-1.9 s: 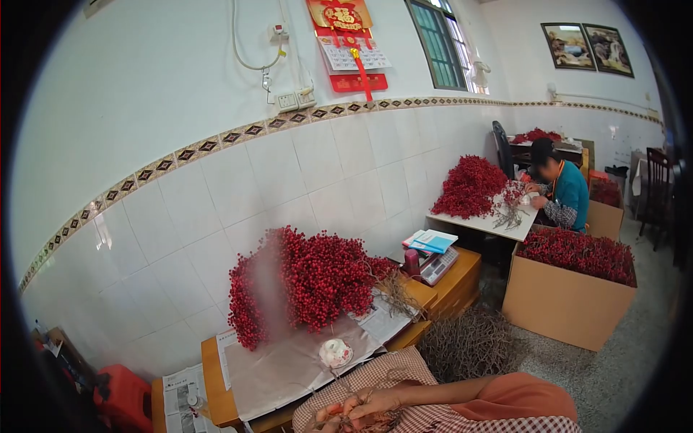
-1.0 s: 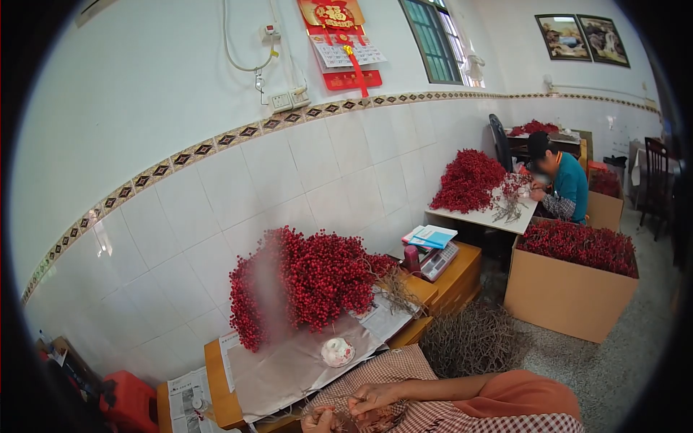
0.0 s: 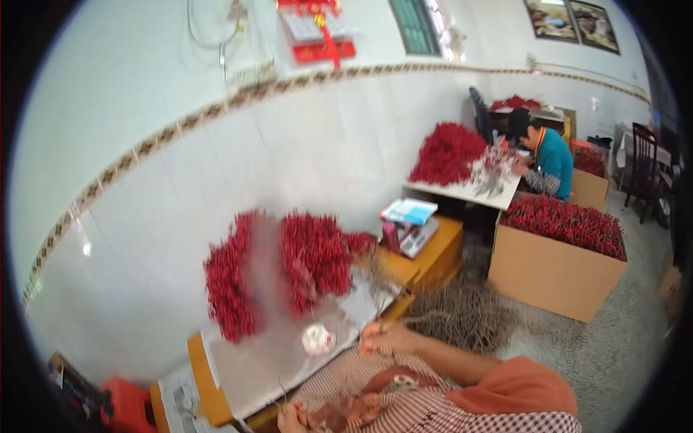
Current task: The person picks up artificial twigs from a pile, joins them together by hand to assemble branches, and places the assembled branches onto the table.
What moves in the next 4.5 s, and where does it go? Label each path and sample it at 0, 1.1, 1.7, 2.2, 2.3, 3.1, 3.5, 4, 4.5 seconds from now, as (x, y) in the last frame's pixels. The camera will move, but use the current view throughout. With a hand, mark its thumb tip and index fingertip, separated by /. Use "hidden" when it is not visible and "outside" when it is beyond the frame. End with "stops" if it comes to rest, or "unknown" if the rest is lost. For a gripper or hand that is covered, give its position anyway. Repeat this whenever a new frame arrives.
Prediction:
grey-brown forked twig: hidden hidden (316, 367) (355, 321) (357, 320) (372, 263) (374, 263) (375, 267) (377, 270)
grey-brown branched twig sprig: (295, 414) (306, 428) (334, 404) (323, 398) (323, 398) (322, 397) (320, 401) (314, 402) (308, 404)
left hand: (288, 405)/(298, 407) (288, 409)/(299, 413) (322, 373)/(324, 368) (302, 371)/(310, 373) (303, 372)/(311, 373) (299, 378)/(306, 380) (295, 383)/(301, 385) (283, 383)/(292, 383) (266, 387)/(279, 383)
right hand: (366, 343)/(365, 346) (401, 334)/(395, 332) (363, 392)/(352, 392) (368, 342)/(364, 343) (372, 337)/(368, 339) (373, 264)/(384, 256) (374, 256)/(382, 252) (379, 246)/(379, 251) (374, 258)/(376, 256)

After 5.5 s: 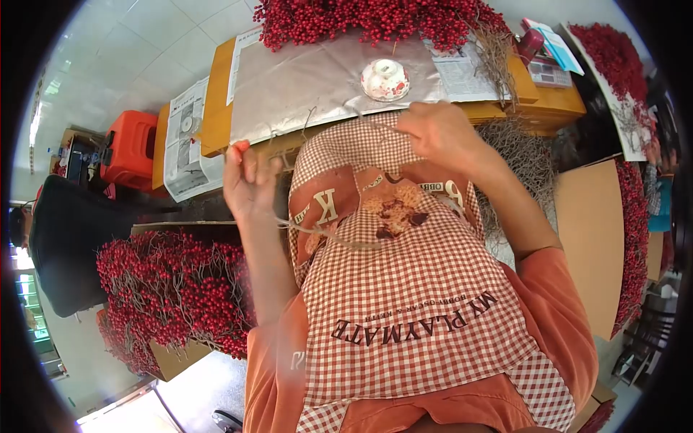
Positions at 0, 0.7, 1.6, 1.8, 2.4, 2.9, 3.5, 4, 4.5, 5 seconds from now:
grey-brown branched twig sprig: (284, 206) (310, 151) (305, 182) (343, 167) (484, 67) (522, 46) hidden hidden hidden hidden
left hand: (229, 150)/(244, 145) (321, 122)/(318, 118) (239, 140)/(259, 143) (227, 152)/(261, 160) (263, 179)/(257, 172) (270, 204)/(270, 202) (279, 179)/(277, 185) (302, 162)/(297, 164) (316, 149)/(309, 151) (319, 145)/(311, 150)
right hand: (417, 135)/(412, 132) (365, 133)/(367, 111) (345, 218)/(338, 209) (360, 168)/(352, 170) (495, 100)/(485, 97) (535, 48)/(528, 45) (563, 174)/(556, 182) (510, 250)/(508, 258) (518, 268)/(519, 277) (528, 261)/(523, 261)

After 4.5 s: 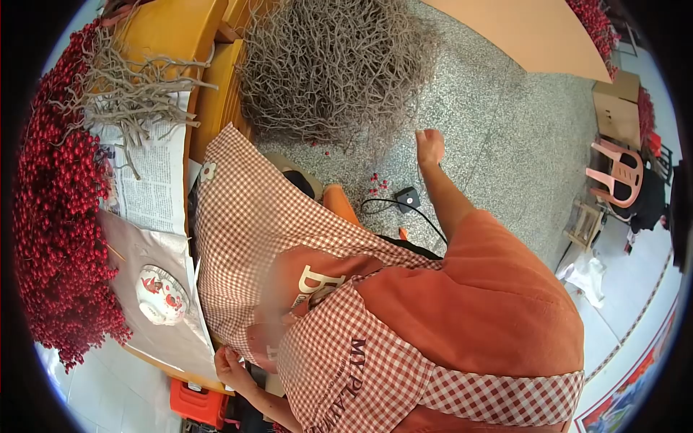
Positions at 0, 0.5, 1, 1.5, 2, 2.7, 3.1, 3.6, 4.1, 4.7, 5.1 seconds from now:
small bunch of grey twigs: hidden hidden (375, 46) (489, 99) (412, 170) (245, 333) (235, 355) (237, 370) (270, 391) (226, 401) (238, 392)
left hand: (227, 350)/(227, 348) (226, 350)/(227, 348) (227, 347)/(226, 345) (223, 344)/(223, 343) (272, 339)/(246, 308) (226, 333)/(214, 324) (225, 357)/(211, 354) (228, 382)/(215, 377) (234, 397)/(227, 388) (225, 412)/(202, 392) (239, 394)/(232, 392)
right hand: (415, 132)/(425, 132) (418, 117)/(413, 119) (374, 39)/(385, 47) (491, 112)/(492, 110) (450, 231)/(434, 213) (243, 330)/(232, 319) (242, 343)/(231, 328) (256, 365)/(251, 346) (207, 179)/(214, 151) (243, 396)/(224, 388) (242, 389)/(235, 382)

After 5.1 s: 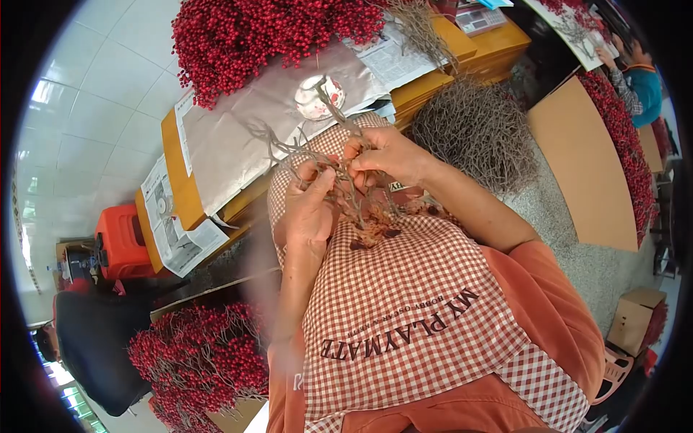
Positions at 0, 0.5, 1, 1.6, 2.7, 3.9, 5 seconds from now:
small bunch of grey twigs: (330, 171) (333, 175) (329, 176) (295, 194) (315, 184) (274, 187) (497, 16)
left hand: (332, 172)/(329, 163) (338, 169)/(329, 166) (339, 181)/(337, 178) (257, 203)/(261, 181) (296, 206)/(301, 207) (244, 220)/(260, 199) (228, 229)/(223, 234)
right hand: (353, 165)/(348, 161) (354, 182)/(363, 165) (356, 187)/(350, 175) (361, 178)/(358, 169) (328, 197)/(333, 203) (299, 202)/(294, 194) (484, 15)/(483, 17)

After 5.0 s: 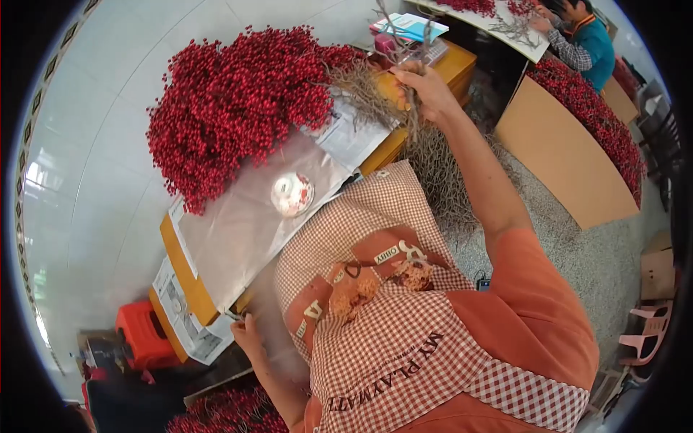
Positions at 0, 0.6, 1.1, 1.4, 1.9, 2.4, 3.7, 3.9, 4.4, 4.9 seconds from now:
small bunch of grey twigs: (409, 67) (361, 79) hidden hidden hidden hidden hidden hidden hidden hidden
left hand: (243, 316)/(240, 321) (257, 336)/(256, 338) (261, 332)/(265, 339) (260, 314)/(263, 320) (272, 305)/(274, 310) (271, 303)/(275, 309) (272, 309)/(264, 311) (275, 310)/(263, 308) (282, 314)/(269, 307) (270, 308)/(266, 310)
right hand: (398, 71)/(399, 73) (363, 58)/(370, 49) (491, 169)/(489, 175) (492, 253)/(492, 259) (491, 222)/(495, 214) (474, 218)/(474, 214) (501, 243)/(510, 249) (487, 212)/(501, 197) (480, 220)/(482, 221) (528, 211)/(526, 216)

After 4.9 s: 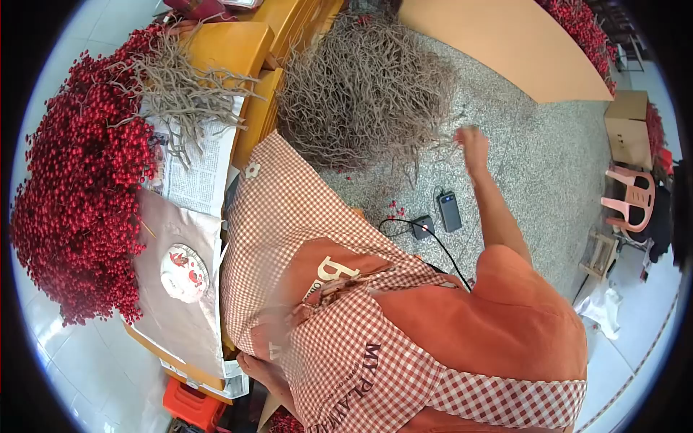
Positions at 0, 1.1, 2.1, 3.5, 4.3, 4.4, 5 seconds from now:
large tangled bunch of grey twigs: hidden (359, 88) (560, 162) (170, 368) (172, 336) (168, 336) (163, 371)
single thin grey twig: hidden hidden hidden hidden (143, 321) (139, 339) hidden
left hand: (247, 352)/(246, 351) (241, 354)/(244, 348) (227, 337)/(227, 333) (170, 361)/(159, 368) (188, 325)/(173, 321) (185, 328)/(171, 322) (193, 359)/(198, 352)
right hand: (461, 128)/(459, 131) (351, 83)/(372, 74) (587, 158)/(571, 135) (156, 361)/(151, 350) (127, 334)/(138, 322) (118, 342)/(133, 341) (157, 350)/(151, 330)

